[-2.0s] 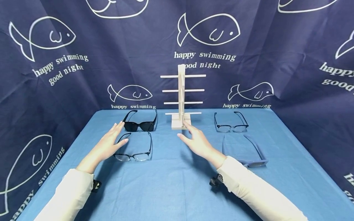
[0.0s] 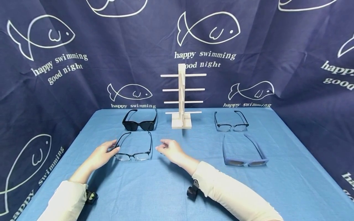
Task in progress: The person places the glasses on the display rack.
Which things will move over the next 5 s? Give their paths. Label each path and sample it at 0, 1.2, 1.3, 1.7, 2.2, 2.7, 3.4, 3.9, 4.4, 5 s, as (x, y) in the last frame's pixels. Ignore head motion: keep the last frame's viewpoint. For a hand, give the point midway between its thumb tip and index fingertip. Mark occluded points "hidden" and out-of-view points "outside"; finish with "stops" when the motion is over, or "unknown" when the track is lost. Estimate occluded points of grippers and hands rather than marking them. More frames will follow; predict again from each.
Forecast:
thin black-framed clear eyeglasses: (132, 155) (132, 155) (132, 155) (132, 155) (132, 155) (133, 152) (137, 147) (141, 147) (145, 145) (150, 144)
left hand: (121, 144) (119, 146) (119, 147) (120, 148) (118, 147) (119, 145) (122, 142) (126, 143) (129, 142) (134, 139)
right hand: (161, 144) (151, 151) (151, 151) (151, 151) (151, 151) (153, 147) (158, 141) (161, 140) (165, 138) (170, 137)

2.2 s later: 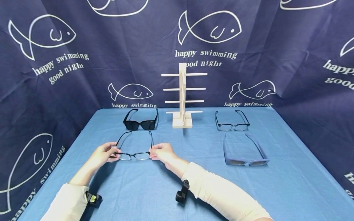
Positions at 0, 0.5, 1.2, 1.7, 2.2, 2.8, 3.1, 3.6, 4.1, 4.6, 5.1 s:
thin black-framed clear eyeglasses: (133, 154) (134, 152) (138, 147) (141, 146) (145, 144) (151, 143) (153, 143) (156, 143) (160, 142) (164, 140) (169, 137)
left hand: (119, 146) (120, 144) (123, 142) (127, 142) (130, 141) (135, 139) (137, 139) (140, 139) (145, 137) (149, 134) (154, 133)
right hand: (152, 151) (154, 147) (159, 141) (162, 139) (166, 138) (171, 137) (174, 137) (177, 138) (182, 138) (185, 135) (191, 134)

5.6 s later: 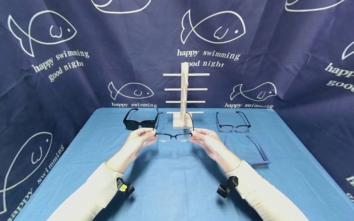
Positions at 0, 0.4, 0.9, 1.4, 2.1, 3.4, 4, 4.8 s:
thin black-framed clear eyeglasses: (174, 136) (177, 134) (181, 134) (183, 131) (185, 128) (184, 124) stops
left hand: (158, 132) (161, 131) (166, 130) (167, 128) (170, 125) (171, 122) stops
right hand: (195, 133) (198, 131) (201, 130) (202, 128) (204, 125) (204, 121) stops

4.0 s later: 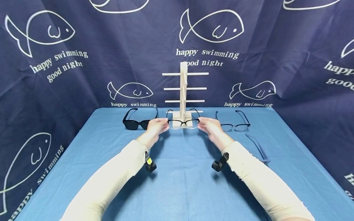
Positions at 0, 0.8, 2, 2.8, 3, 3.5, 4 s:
left hand: (171, 119) (170, 118) (171, 125) (177, 128) (179, 128) (185, 129) (193, 131)
right hand: (203, 119) (203, 118) (209, 121) (215, 121) (218, 121) (221, 121) (226, 121)

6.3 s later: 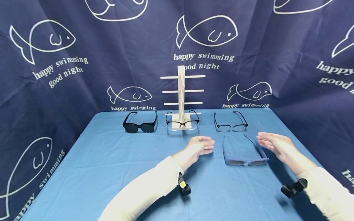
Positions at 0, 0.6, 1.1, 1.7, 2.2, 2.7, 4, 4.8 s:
blue-framed sunglasses: (247, 162) (247, 162) (247, 162) (246, 162) (245, 162) (245, 160) (242, 150) (238, 146)
left hand: (217, 141) (223, 148) (225, 150) (230, 156) (230, 157) (229, 156) (225, 145) (221, 141)
right hand: (263, 135) (266, 145) (266, 149) (268, 154) (269, 156) (271, 155) (270, 146) (266, 142)

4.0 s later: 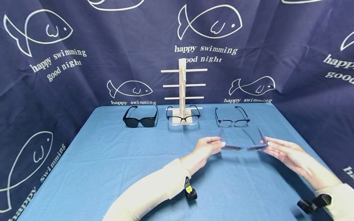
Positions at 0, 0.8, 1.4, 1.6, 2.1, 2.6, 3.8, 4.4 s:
blue-framed sunglasses: (244, 147) (240, 143) (237, 142) (237, 141) (234, 139) (230, 136) (220, 136) (216, 136)
left hand: (227, 141) (222, 137) (220, 136) (219, 135) (216, 134) (212, 130) (202, 129) (198, 130)
right hand: (273, 142) (269, 139) (266, 138) (266, 137) (262, 135) (258, 131) (246, 131) (242, 130)

